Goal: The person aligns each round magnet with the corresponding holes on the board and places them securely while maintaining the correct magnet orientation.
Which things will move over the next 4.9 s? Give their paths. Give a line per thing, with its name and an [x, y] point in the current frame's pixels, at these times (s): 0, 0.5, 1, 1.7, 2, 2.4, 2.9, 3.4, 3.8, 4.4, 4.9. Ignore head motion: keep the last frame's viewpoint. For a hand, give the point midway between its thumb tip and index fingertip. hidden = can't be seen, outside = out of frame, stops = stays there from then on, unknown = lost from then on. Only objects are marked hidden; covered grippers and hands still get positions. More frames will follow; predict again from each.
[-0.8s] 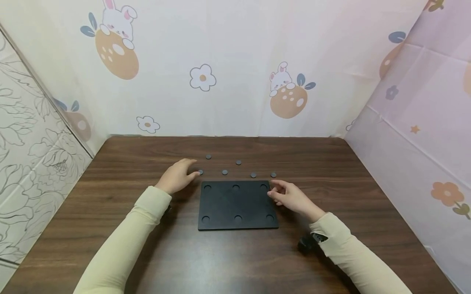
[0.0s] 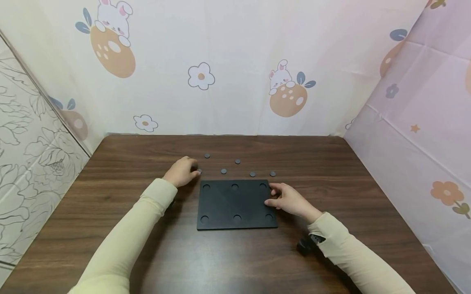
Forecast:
round gray magnet: [199, 171] [199, 171] [199, 171] [199, 172] [198, 173] [196, 175] [197, 178] [204, 184] stops
left hand: [205, 168] [206, 170] [206, 172] [205, 174] [204, 175] [202, 176] [203, 180] [210, 186] [213, 188] stops

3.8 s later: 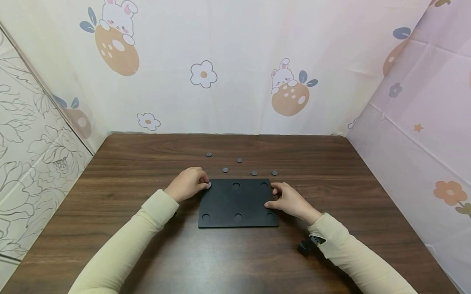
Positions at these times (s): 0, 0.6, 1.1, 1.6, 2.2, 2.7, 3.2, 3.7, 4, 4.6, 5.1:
left hand: [215, 187] [216, 188] [216, 188] [215, 187] [217, 180] [215, 165] [216, 155] [215, 153] [215, 154] [216, 156] [217, 157]

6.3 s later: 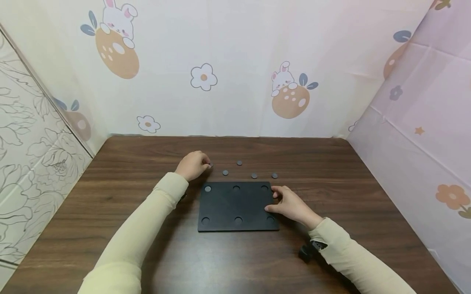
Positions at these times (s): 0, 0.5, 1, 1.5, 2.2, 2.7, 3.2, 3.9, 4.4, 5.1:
round gray magnet: [210, 166] [211, 170] [211, 180] [210, 190] [209, 201] [207, 210] [206, 217] [206, 220] stops
left hand: [217, 166] [217, 172] [217, 183] [217, 193] [216, 204] [213, 213] [212, 220] stops

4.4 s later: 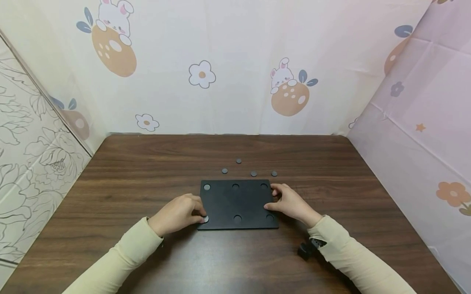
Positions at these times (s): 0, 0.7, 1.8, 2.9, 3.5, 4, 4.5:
left hand: [213, 222] [212, 221] [226, 169] [233, 165] [234, 169] [233, 171] [232, 173]

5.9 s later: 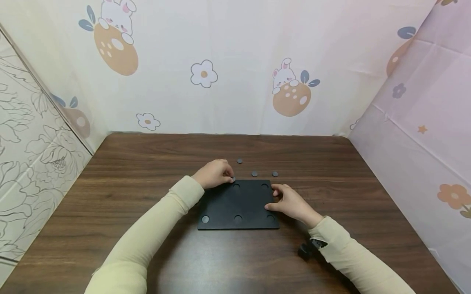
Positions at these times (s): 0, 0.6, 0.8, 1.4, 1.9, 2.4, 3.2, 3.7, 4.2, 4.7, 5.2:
left hand: [240, 180] [244, 186] [245, 187] [245, 188] [245, 188] [245, 184] [227, 175] [216, 180] [211, 189] [210, 195] [210, 196]

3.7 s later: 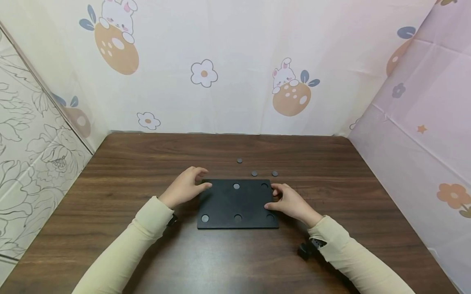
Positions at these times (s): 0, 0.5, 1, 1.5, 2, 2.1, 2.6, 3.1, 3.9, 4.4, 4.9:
left hand: [216, 179] [211, 188] [210, 194] stops
right hand: [275, 196] [275, 196] [275, 196] [276, 196] [277, 182] [278, 178] [273, 158] [263, 151] [251, 153] [248, 157] [247, 162]

